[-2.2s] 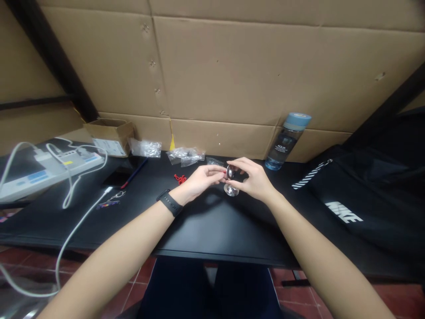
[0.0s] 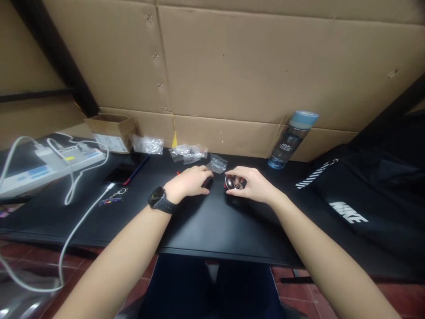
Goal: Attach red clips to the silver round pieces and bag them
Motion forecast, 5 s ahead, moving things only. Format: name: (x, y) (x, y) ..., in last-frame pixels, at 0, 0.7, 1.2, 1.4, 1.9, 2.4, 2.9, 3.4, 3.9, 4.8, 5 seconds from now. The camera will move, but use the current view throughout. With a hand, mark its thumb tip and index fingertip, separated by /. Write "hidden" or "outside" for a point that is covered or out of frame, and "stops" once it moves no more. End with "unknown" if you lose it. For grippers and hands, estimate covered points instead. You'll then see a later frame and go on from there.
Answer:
silver round piece: (230, 182) (232, 181) (233, 181) (233, 181) (232, 182) (230, 186) (233, 174) (233, 172) (234, 171) (233, 174) (232, 175)
bunch of red clips: hidden (214, 185) (208, 187) (213, 187) (218, 190) (219, 193) stops
left hand: (207, 191)/(212, 180) (215, 189)/(218, 189) (206, 193)/(214, 181) (209, 191)/(219, 189) (215, 193)/(219, 195) (217, 195)/(219, 195) (225, 179)/(227, 180) (231, 177)/(227, 177) stops
right hand: (228, 193)/(225, 178) (229, 191)/(227, 176) (230, 192)/(227, 176) (230, 193)/(227, 176) (230, 194)/(226, 178) (229, 198)/(224, 185) (230, 184)/(229, 168) (230, 182)/(230, 165) (230, 182)/(231, 166) (229, 185)/(229, 170) (228, 186)/(228, 171)

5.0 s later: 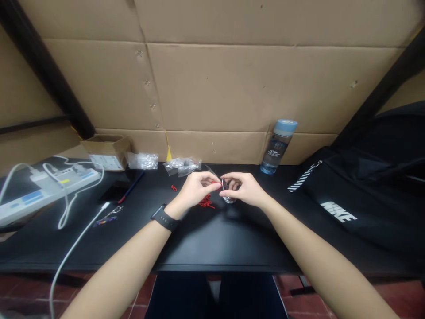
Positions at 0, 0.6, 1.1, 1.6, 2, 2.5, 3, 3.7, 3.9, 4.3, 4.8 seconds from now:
silver round piece: (223, 184) (224, 182) (223, 185) (224, 184) (226, 183) (225, 184) (225, 185) (226, 182) (226, 180) (229, 174) (232, 171)
left hand: (223, 186)/(221, 185) (224, 189)/(222, 188) (223, 184)/(220, 184) (224, 189)/(222, 188) (221, 186)/(227, 177) (221, 189)/(228, 187) (221, 190)/(229, 191) (216, 188)/(226, 177) (219, 185)/(226, 176) (220, 190)/(228, 171) (221, 193)/(229, 170)
right hand: (220, 196)/(220, 181) (221, 194)/(221, 181) (220, 198)/(219, 183) (221, 194)/(221, 181) (222, 192)/(223, 182) (222, 195)/(221, 182) (221, 196)/(220, 185) (223, 192)/(224, 180) (223, 190)/(223, 177) (225, 181)/(226, 170) (227, 178)/(229, 168)

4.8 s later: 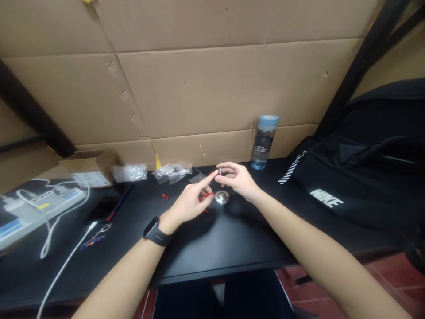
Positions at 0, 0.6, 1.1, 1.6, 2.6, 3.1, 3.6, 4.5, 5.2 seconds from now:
red clip: hidden hidden hidden (216, 168) (214, 173) (211, 175) (211, 177) stops
right hand: (215, 180)/(217, 169) (215, 179)/(216, 171) (215, 180)/(218, 171) (220, 169)/(222, 167) (215, 177)/(218, 167) (214, 178)/(215, 169) (215, 176)/(212, 173) (213, 180)/(209, 180) (213, 182)/(209, 180)

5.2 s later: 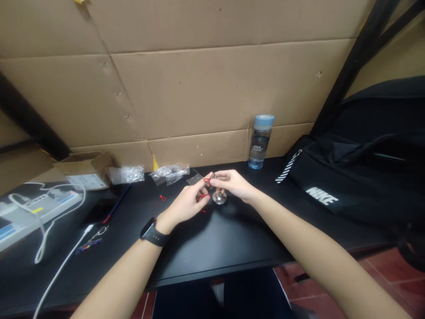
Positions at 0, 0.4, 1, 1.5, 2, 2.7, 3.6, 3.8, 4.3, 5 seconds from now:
silver round piece: (213, 177) (214, 178) (219, 166) (220, 164) (218, 167) (218, 167) (217, 168) (216, 169) (215, 169) (209, 177)
red clip: (207, 180) (210, 174) (213, 166) (214, 165) (212, 169) (212, 171) (211, 171) (210, 173) (209, 174) (206, 181)
red clip: (205, 196) (205, 194) (209, 196) (210, 196) (210, 198) (210, 198) (208, 195) (207, 188) (204, 185) hidden
left hand: (208, 197)/(212, 173) (209, 195)/(214, 174) (213, 198)/(215, 173) (213, 197)/(216, 174) (214, 199)/(216, 174) (213, 199)/(217, 176) (212, 196)/(216, 176) (211, 191)/(216, 180) (209, 187)/(208, 182) (206, 184)/(207, 181)
right hand: (209, 182)/(206, 180) (209, 182)/(207, 181) (218, 166)/(215, 168) (217, 167)/(216, 166) (215, 169)/(214, 167) (215, 172)/(214, 168) (214, 171)/(213, 169) (214, 171)/(212, 170) (213, 173)/(212, 170) (205, 183)/(205, 177)

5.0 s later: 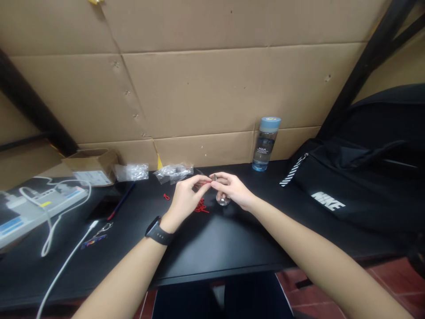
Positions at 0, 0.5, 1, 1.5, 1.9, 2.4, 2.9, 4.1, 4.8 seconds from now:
silver round piece: (214, 178) (213, 179) (214, 179) (253, 155) (214, 182) stops
red clip: (211, 182) (210, 181) (209, 180) (257, 144) (210, 183) stops
right hand: (210, 183)/(210, 178) (210, 185)/(209, 178) (210, 185)/(209, 179) (259, 147)/(237, 147) (210, 188)/(208, 180) (211, 191)/(211, 177) (209, 189)/(210, 178) (207, 197)/(207, 180) (209, 193)/(210, 176)

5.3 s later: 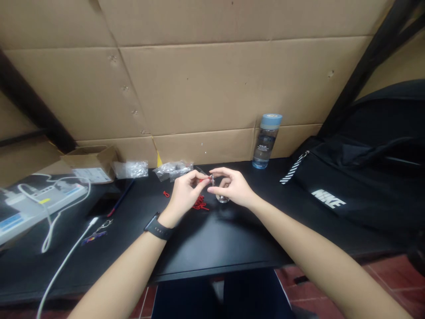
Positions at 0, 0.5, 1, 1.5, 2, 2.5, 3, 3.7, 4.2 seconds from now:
silver round piece: (212, 180) (213, 179) (211, 179) (212, 181) (215, 194) (219, 194) (213, 198) stops
red clip: (207, 179) (206, 180) (203, 181) (204, 180) (207, 185) (211, 191) (214, 197) stops
right hand: (209, 192)/(210, 174) (210, 191)/(208, 172) (211, 190)/(216, 178) (213, 191)/(209, 174) (217, 205)/(215, 191) (225, 203)/(219, 188) (216, 192)/(211, 173) (213, 194)/(210, 172) (209, 194)/(208, 174)

